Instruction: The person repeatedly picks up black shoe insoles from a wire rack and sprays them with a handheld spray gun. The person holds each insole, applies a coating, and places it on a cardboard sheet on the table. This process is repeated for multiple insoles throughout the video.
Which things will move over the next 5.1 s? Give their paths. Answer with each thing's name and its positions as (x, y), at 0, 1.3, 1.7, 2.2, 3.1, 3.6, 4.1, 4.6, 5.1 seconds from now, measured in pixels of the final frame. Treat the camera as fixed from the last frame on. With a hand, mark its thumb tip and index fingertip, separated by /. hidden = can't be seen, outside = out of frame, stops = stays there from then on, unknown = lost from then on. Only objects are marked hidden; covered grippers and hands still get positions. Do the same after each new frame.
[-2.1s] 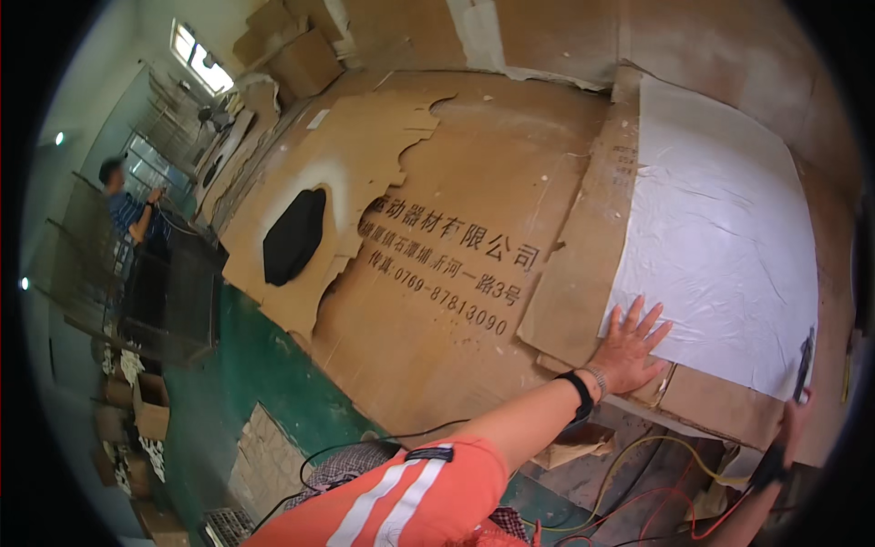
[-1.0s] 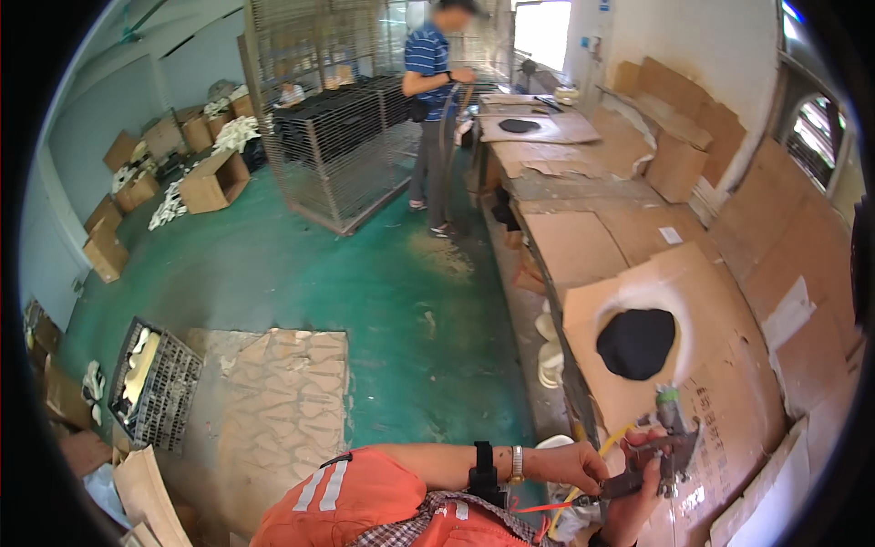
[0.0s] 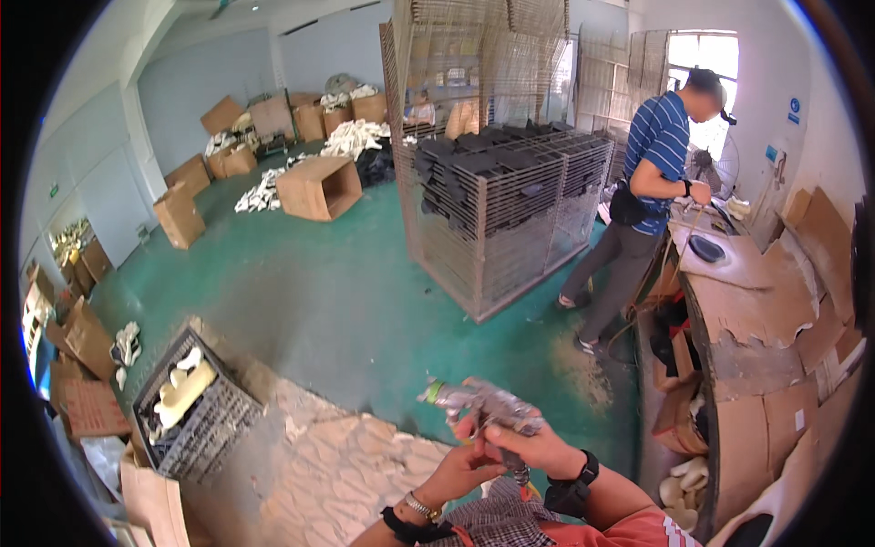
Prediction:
metal spray gun with hoses: (489, 408) (462, 186) (456, 190) (457, 191) (383, 216) (334, 235) (319, 243) (289, 294) (119, 333)
wire drying rack: (506, 191) (481, 158) (485, 164) (474, 167) (434, 180) (398, 196) (382, 210) (395, 227) (395, 234)
left hand: (502, 471)/(506, 457) (370, 127)/(374, 134) (373, 130)/(379, 131) (365, 132)/(372, 132) (327, 160)/(336, 160) (304, 173)/(313, 174) (301, 169)/(310, 170) (304, 169)/(311, 171) (320, 228)/(325, 228)
right hand: (489, 431)/(471, 396) (456, 189)/(462, 187) (453, 194)/(459, 189) (454, 195)/(460, 193) (379, 220)/(385, 218) (330, 240)/(334, 238) (314, 247)/(318, 246) (280, 292)/(288, 299) (130, 337)/(121, 341)

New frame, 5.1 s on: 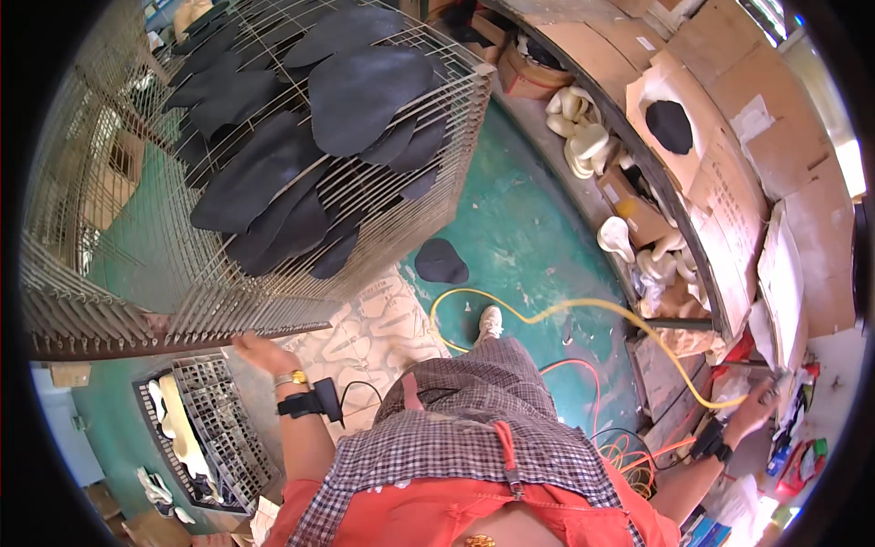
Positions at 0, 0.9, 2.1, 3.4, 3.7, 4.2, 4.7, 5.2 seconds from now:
metal spray gun with hoses: (779, 390) (553, 327) (600, 290) hidden hidden hidden hidden hidden
wire drying rack: (280, 157) (292, 160) (292, 160) (252, 121) (248, 130) (260, 129) (260, 111) (259, 132)
black insole piece: (440, 261) (440, 261) (492, 250) (573, 81) (544, 54) (507, 36) (483, 72) (392, 81)
left hand: (244, 334)/(237, 331) (412, 283)/(409, 287) (499, 245)/(496, 246) (454, 103)/(442, 82) (444, 108)/(437, 93) (440, 90)/(439, 86) (439, 43)/(437, 34) (437, 75)/(437, 68)
right hand: (767, 380)/(775, 385) (558, 313)/(567, 304) (615, 265)/(619, 251) (588, 66)/(584, 60) (554, 39)/(548, 33) (516, 15)/(505, 9) (506, 35)/(474, 38) (409, 21)/(406, 15)

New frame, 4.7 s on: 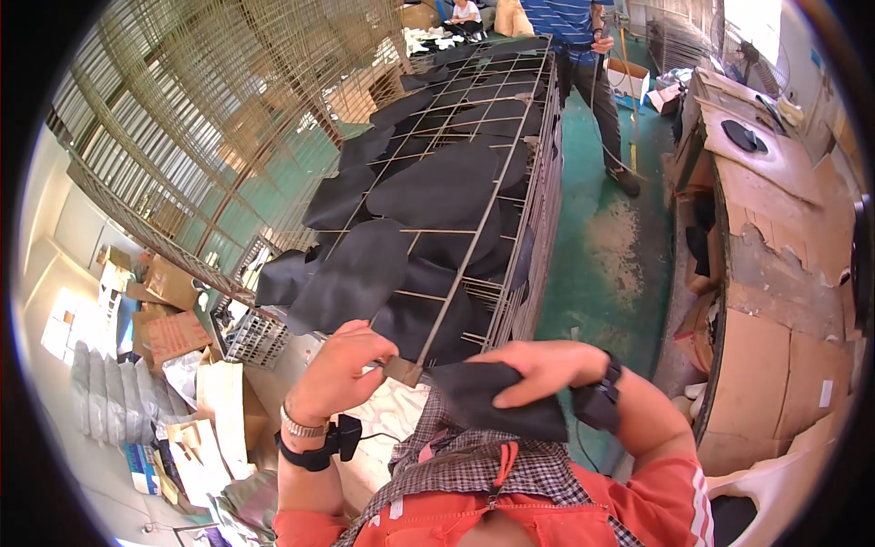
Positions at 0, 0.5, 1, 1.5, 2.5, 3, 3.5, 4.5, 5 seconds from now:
wire drying rack: (396, 219) (396, 230) (403, 221) (408, 223) (426, 250) (485, 189) stops
black insole piece: (495, 398) (468, 307) (468, 307) (468, 307) (468, 307) hidden hidden hidden hidden
left hand: (380, 368)/(392, 356) (403, 377)/(415, 369) (442, 381)/(451, 361) (435, 386)/(438, 374) (369, 455)/(375, 455) (441, 483)/(453, 473) (688, 506)/(695, 497) (740, 493)/(746, 481) (529, 432)/(528, 435)
right hand: (505, 407)/(462, 380) (535, 250)/(539, 237) (477, 392)/(474, 367) (459, 400)/(465, 374) (387, 476)/(394, 456) outside outside outside (679, 518)/(679, 517)

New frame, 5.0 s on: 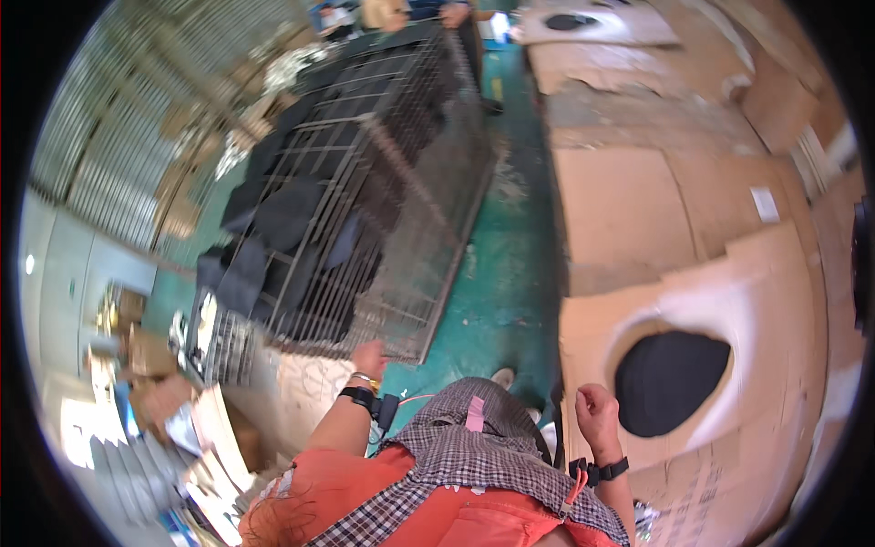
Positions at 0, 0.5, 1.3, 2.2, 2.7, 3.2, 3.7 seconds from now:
metal spray gun with hoses: (643, 520) (643, 520) (624, 519) outside outside outside hidden
wire drying rack: (328, 212) (337, 209) (335, 211) (356, 210) (354, 224) stops
left hand: (380, 341)/(381, 344) (279, 321)/(293, 322) (306, 311)/(311, 298) (464, 348)/(453, 324) (470, 366)/(451, 337) (544, 353)/(535, 353) (553, 403)/(552, 404)
right hand: (582, 393)/(582, 393) (534, 396)/(536, 394) (635, 523)/(649, 521) outside outside outside unknown

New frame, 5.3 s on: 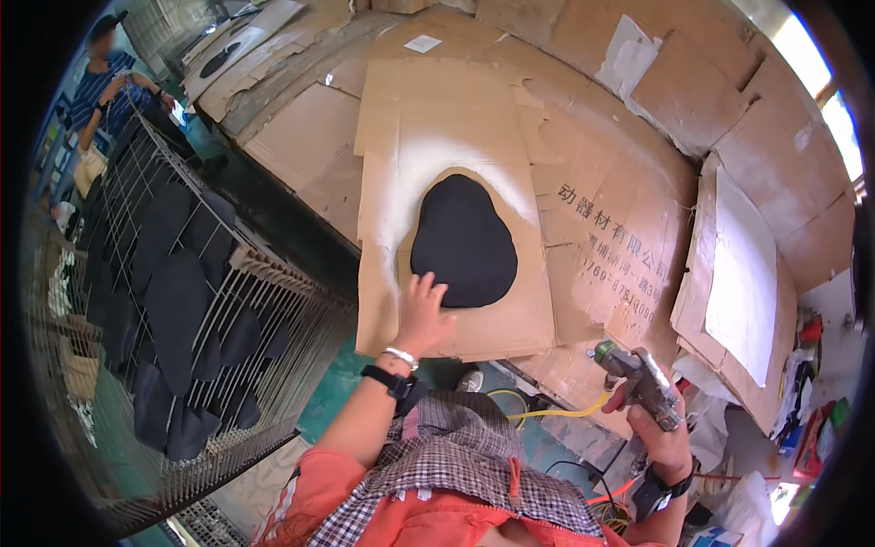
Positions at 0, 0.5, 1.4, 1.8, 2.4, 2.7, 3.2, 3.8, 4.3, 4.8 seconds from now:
metal spray gun with hoses: (643, 383) (640, 393) (611, 383) (624, 382) (617, 387) (616, 394) (618, 400) (615, 395) (629, 409) (646, 418)
left hand: (449, 318)/(441, 286) (467, 354)/(472, 345) (576, 462)/(579, 451) (584, 461)/(584, 455) (579, 469)/(575, 463) (579, 475)/(577, 467) (581, 483)/(578, 473) (583, 479)/(587, 465) (569, 480)/(579, 471) (430, 369)/(434, 359)
right hand: (624, 411)/(629, 360) (617, 422)/(626, 365) (591, 407)/(599, 365) (609, 405)/(604, 382) (596, 412)/(597, 375) (590, 418)/(601, 376) (595, 428)/(607, 378) (591, 425)/(605, 379) (608, 432)/(624, 381) (623, 440)/(640, 389)

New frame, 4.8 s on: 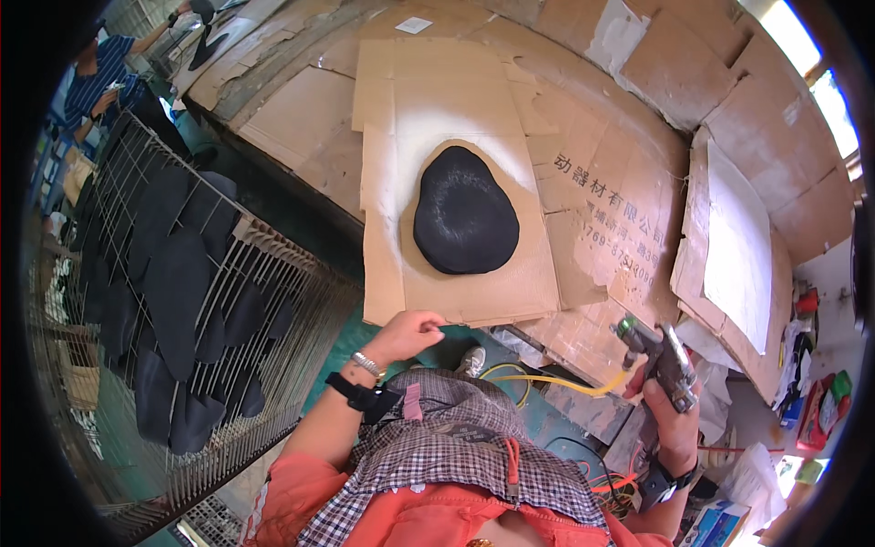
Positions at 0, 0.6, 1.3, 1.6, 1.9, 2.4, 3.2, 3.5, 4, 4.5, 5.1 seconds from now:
metal spray gun with hoses: (663, 362) (626, 333) (647, 378) (640, 379) (642, 394) (680, 343) (669, 317) (635, 308) (523, 281) (444, 265) (547, 283)
black insole piece: (466, 211) (466, 211) (466, 211) (466, 211) (466, 211) (466, 210) (470, 208) (441, 194) (86, 274) (76, 200) hidden
left hand: (439, 337)/(441, 327) (591, 430)/(581, 422) (454, 323)/(458, 314) (419, 299)/(420, 291) (402, 262)/(401, 249) (424, 244)/(419, 232) (427, 231)/(427, 231) (418, 192)/(419, 187) (95, 259)/(96, 242) (69, 211)/(72, 205) (53, 282)/(54, 254)
right hand: (644, 384)/(653, 336) (604, 361)/(607, 326) (626, 398)/(636, 347) (624, 405)/(634, 347) (627, 421)/(631, 364) (666, 370)/(667, 321) (663, 345)/(659, 303) (627, 331)/(620, 292) (525, 310)/(509, 280) (438, 291)/(431, 255) (539, 310)/(536, 272)

